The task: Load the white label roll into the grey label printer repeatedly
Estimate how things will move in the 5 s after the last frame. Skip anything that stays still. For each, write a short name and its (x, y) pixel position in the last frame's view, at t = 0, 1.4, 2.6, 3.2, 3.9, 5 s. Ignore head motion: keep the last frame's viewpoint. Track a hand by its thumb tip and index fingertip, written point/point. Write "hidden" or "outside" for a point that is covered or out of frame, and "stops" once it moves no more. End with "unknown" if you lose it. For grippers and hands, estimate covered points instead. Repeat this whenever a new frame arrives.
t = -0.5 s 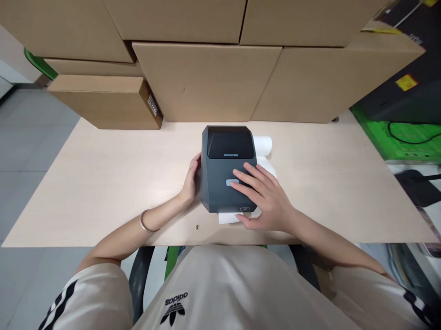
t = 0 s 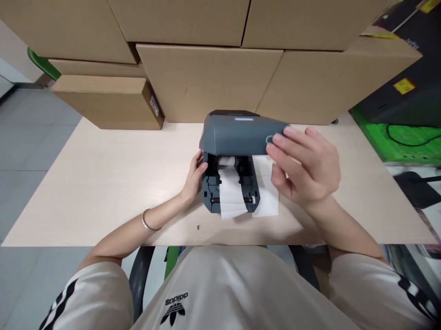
grey label printer: (232, 163) (231, 154) stops
wide white label roll: (265, 188) (265, 188) (274, 146) (227, 150) (227, 153) (232, 226)
small white paper roll with black core: (227, 162) (250, 151) hidden (283, 159) stops
left hand: (205, 162)/(206, 151) (210, 167)/(211, 144) (211, 167)/(207, 142) stops
right hand: (270, 165)/(256, 151) (243, 157)/(239, 150) (274, 156)/(265, 141) (232, 162)/(220, 143) (227, 166)/(216, 144) (236, 206)/(224, 174)

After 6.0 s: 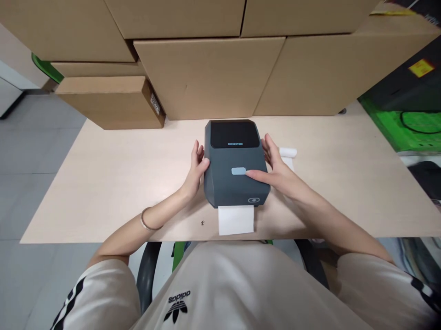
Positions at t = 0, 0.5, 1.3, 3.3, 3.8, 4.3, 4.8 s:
grey label printer: (236, 163) (234, 164) (234, 163) (233, 148) stops
wide white label roll: (236, 220) (236, 220) (236, 220) (236, 220) (236, 220) (230, 150) (271, 143)
right hand: (242, 172)/(260, 132) (248, 179)/(260, 151) (243, 200)/(239, 178) (293, 38)/(261, 69) (232, 144)/(230, 133) (237, 162)/(227, 142) (272, 157)/(266, 135)

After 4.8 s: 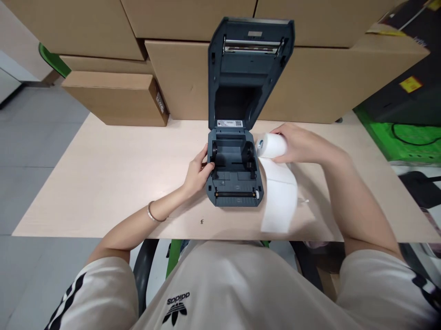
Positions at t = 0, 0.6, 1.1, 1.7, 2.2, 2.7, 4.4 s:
grey label printer: (234, 149) (234, 149) (235, 150) (235, 149) (234, 149) (234, 150) (237, 165)
small white paper roll with black core: (285, 155) (284, 155) (293, 153) (232, 153) stops
left hand: (214, 162)/(213, 142) (214, 162)/(215, 142) (215, 162)/(215, 141) (214, 162)/(213, 143) (214, 163)/(213, 141) (216, 163)/(212, 142) (208, 163)/(203, 139)
right hand: (272, 159)/(267, 139) (284, 161)/(276, 153) (262, 164)/(260, 150) (226, 143)/(223, 148) (235, 190)/(225, 179) (235, 200)/(223, 194) (244, 179)/(262, 138)

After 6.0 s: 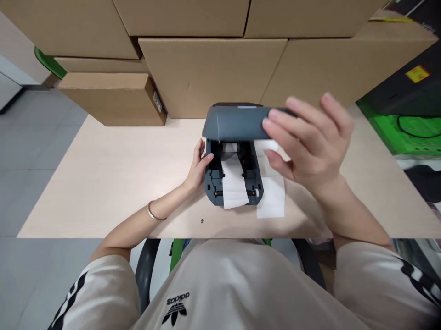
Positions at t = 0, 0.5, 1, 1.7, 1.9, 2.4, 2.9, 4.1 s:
wide white label roll: (266, 147) (266, 147) (266, 147) (266, 147) (266, 147) (266, 147) (266, 145) (229, 149)
small white paper roll with black core: (230, 148) (230, 148) (232, 153) (246, 144) (287, 136) (284, 157) hidden (284, 154)
left hand: (211, 153)/(206, 135) (221, 160)/(217, 136) (213, 160)/(216, 138) stops
right hand: (256, 154)/(248, 123) (248, 16)/(248, 15) (227, 150)/(229, 154) (238, 153)/(231, 146) (282, 150)/(284, 135) (279, 165)/(280, 156) (262, 157)/(251, 133) (231, 156)/(220, 137)

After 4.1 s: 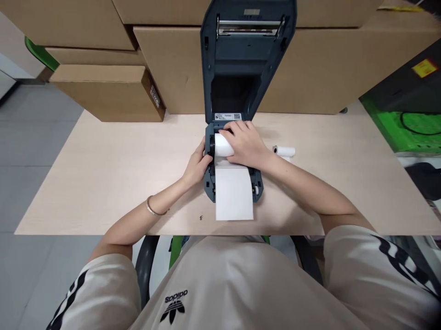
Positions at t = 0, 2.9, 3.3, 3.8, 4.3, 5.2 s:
grey label printer: (233, 144) (234, 159) (234, 160) (233, 159) (234, 159) (233, 151)
wide white label roll: (227, 145) (235, 215) stops
left hand: (211, 157)/(213, 134) (217, 163)/(199, 130) (216, 163)/(204, 129) (200, 153)/(201, 136) (197, 149)/(202, 138) (214, 157)/(207, 137)

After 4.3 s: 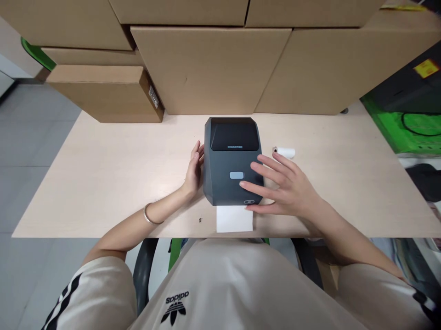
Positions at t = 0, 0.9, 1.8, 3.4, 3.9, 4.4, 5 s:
grey label printer: (234, 161) (233, 154) (233, 145) stops
wide white label roll: (234, 218) (234, 218) (229, 149) (263, 150) (268, 150) stops
small white paper roll with black core: (285, 152) (285, 152) (285, 152) (285, 152) (288, 156) (264, 154) (226, 151)
left hand: (196, 151)/(202, 139) (213, 159)/(206, 139) (212, 162)/(204, 131) (209, 159)/(215, 150) (210, 158)/(215, 148) stops
right hand: (246, 204)/(236, 187) (268, 155)/(260, 131) (226, 157)/(226, 140) (256, 160)/(252, 140) (279, 160)/(272, 151) unknown

